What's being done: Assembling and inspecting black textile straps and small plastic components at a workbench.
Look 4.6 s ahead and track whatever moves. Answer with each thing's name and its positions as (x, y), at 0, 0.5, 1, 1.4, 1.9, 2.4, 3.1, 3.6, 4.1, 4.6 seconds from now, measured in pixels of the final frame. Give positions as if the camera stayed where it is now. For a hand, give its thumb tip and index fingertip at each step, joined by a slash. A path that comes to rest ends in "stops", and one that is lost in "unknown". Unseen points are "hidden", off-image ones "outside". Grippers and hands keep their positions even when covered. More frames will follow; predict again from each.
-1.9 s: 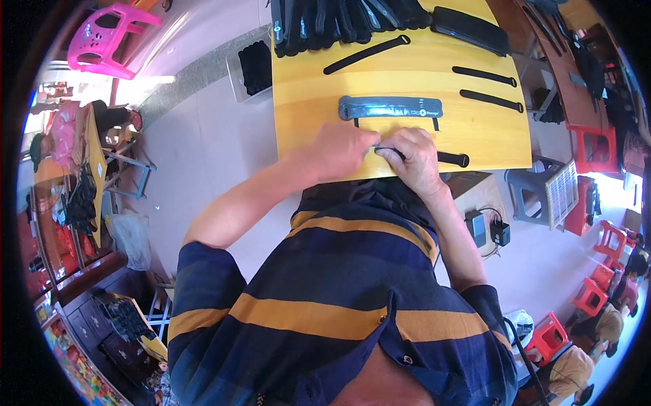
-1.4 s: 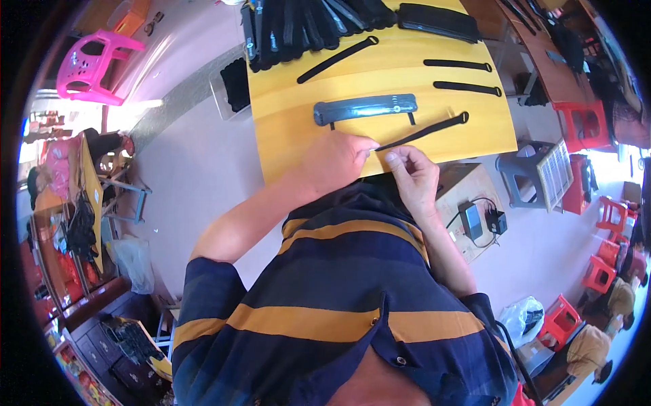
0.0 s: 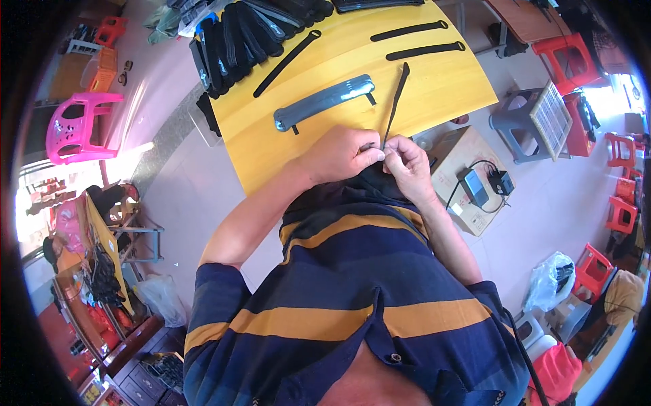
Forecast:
black hook-and-loop strap with logo: (395, 105) (394, 111) (408, 122) (421, 144) (407, 135) (185, 140) (194, 183) (211, 173) (267, 170) (382, 148)
black hook-and-loop strap with logo: (395, 105) (394, 111) (408, 122) (420, 144) (406, 135) (558, 171) (446, 79) (454, 84) (445, 74) (454, 80)
yellow-handled screwdriver: (356, 152) (370, 156) (386, 161) (370, 190) (390, 175) (171, 186) (189, 215) (200, 209) (244, 208) (240, 141)
left hand: (379, 158)/(372, 154) (384, 161)/(376, 163) (409, 173)/(394, 173) (411, 186)/(389, 185) (426, 200)/(391, 188) (138, 179)/(147, 184) (157, 206)/(167, 211) (172, 193)/(182, 202) (257, 177)/(243, 191) (290, 127)/(295, 140)
right hand: (382, 150)/(385, 156) (391, 154)/(387, 167) (418, 162)/(411, 181) (428, 177)/(424, 197) (433, 171)/(433, 193) (585, 210)/(567, 225) (493, 92)/(491, 103) (488, 104)/(492, 121) (443, 122)/(451, 106) (370, 155)/(355, 160)

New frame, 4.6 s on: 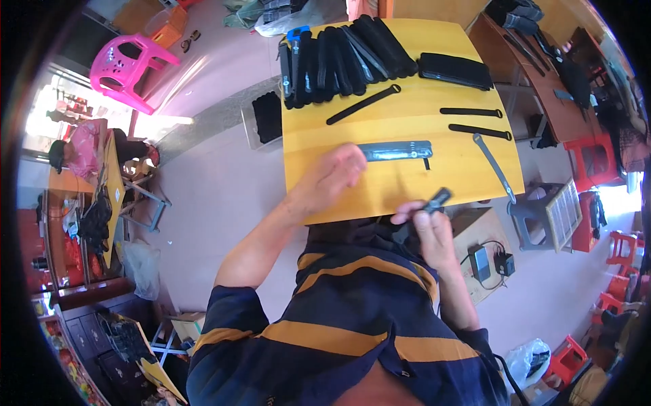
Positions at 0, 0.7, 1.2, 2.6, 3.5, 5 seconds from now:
black hook-and-loop strap with logo: (427, 208) (429, 213) (405, 221) (378, 145) (381, 145) (385, 145)
yellow-handled screwdriver: (310, 159) (321, 105) stops
left hand: (363, 165)/(361, 177) (321, 131)/(319, 112) (377, 216)/(381, 209) (340, 169)/(340, 180) (340, 170)/(337, 178) (338, 170)/(333, 178)
right hand: (417, 212)/(401, 211) (443, 201)/(427, 202) (422, 191)/(403, 190) (436, 162)/(435, 165) stops

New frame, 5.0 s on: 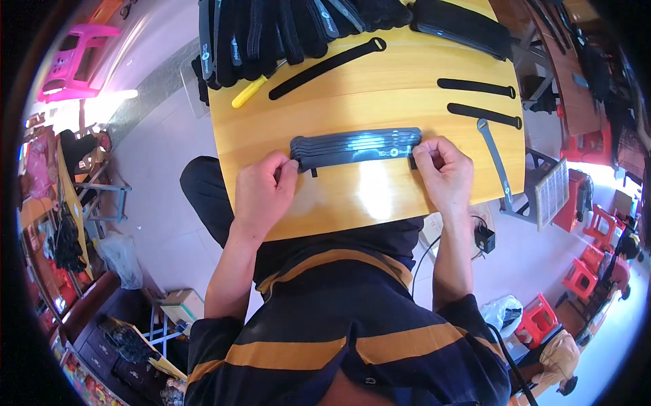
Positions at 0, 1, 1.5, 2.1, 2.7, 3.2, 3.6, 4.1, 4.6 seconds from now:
black hook-and-loop strap with logo: (325, 66) (325, 66) (325, 66) (325, 66) (325, 66) (325, 66) (325, 66) (343, 68) (345, 80)
left hand: (293, 164)/(287, 175) (286, 158)/(281, 167) (311, 131)/(298, 134) (309, 134)/(301, 136) (372, 117)/(369, 107) (324, 109)/(330, 98) (304, 110)/(301, 103) (332, 83)/(317, 72) (326, 85)/(315, 79)
right hand: (418, 149)/(419, 154) (422, 138)/(433, 134) (317, 104)/(322, 69) (396, 93)/(411, 66) (397, 95)/(411, 69) (401, 95)/(414, 70) (414, 95)/(432, 72) (416, 131)/(431, 104) (396, 128)/(406, 102)

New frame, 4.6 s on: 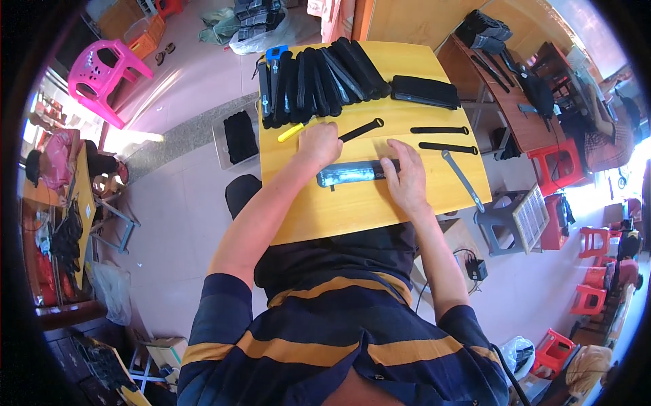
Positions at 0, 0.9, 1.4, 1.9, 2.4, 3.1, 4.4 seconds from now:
black hook-and-loop strap with logo: (351, 135) (366, 158) (359, 198) (359, 189) (361, 191) stops
left hand: (337, 140)/(330, 136) (348, 170)/(342, 159) (319, 196)/(317, 201) (315, 191)/(315, 198) stops
right hand: (386, 160)/(391, 142) (370, 161)/(365, 168) (379, 201)/(380, 199) (402, 184)/(398, 183) (406, 184)/(404, 181) stops

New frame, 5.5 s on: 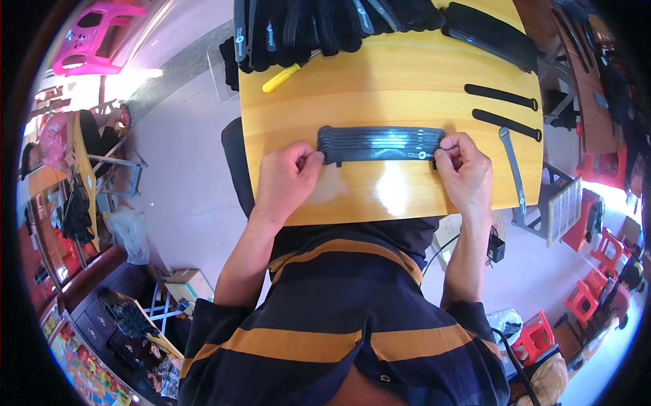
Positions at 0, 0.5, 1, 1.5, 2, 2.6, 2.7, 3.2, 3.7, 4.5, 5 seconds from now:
black hook-and-loop strap with logo: (516, 170) (516, 170) (516, 170) (516, 170) (516, 170) (516, 170) (516, 170) (516, 170) (508, 161) (400, 201) (387, 178)
left hand: (320, 156)/(314, 163) (318, 152)/(310, 162) (313, 151)/(305, 156) (358, 107)/(356, 99) (351, 108)/(359, 94) (389, 122)/(388, 97) (373, 117)/(369, 92) (292, 143)/(289, 124) (323, 179)/(327, 164) (369, 192)/(367, 187) (321, 168)/(321, 171)
right hand: (440, 153)/(444, 149) (441, 152)/(448, 150) (443, 146)/(452, 136) (360, 101)/(362, 69) (416, 91)/(423, 68) (414, 93)/(422, 73) (416, 92)/(424, 72) (493, 138)/(510, 126) (503, 144)/(511, 146) (402, 202)/(412, 195) (434, 195)/(438, 191)

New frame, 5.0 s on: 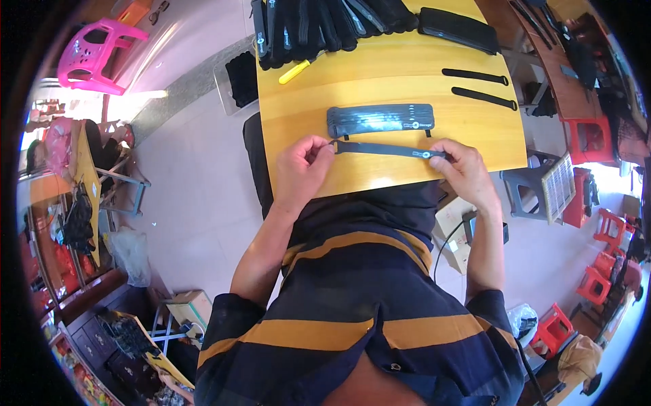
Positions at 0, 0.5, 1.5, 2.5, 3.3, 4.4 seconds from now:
black hook-and-loop strap with logo: (389, 149) (385, 139) (381, 138) stops
right hand: (432, 163)/(435, 161) (438, 136)/(435, 142) (433, 136)/(436, 144) (434, 136)/(437, 143) (433, 135)/(437, 143) (430, 132)/(435, 140)

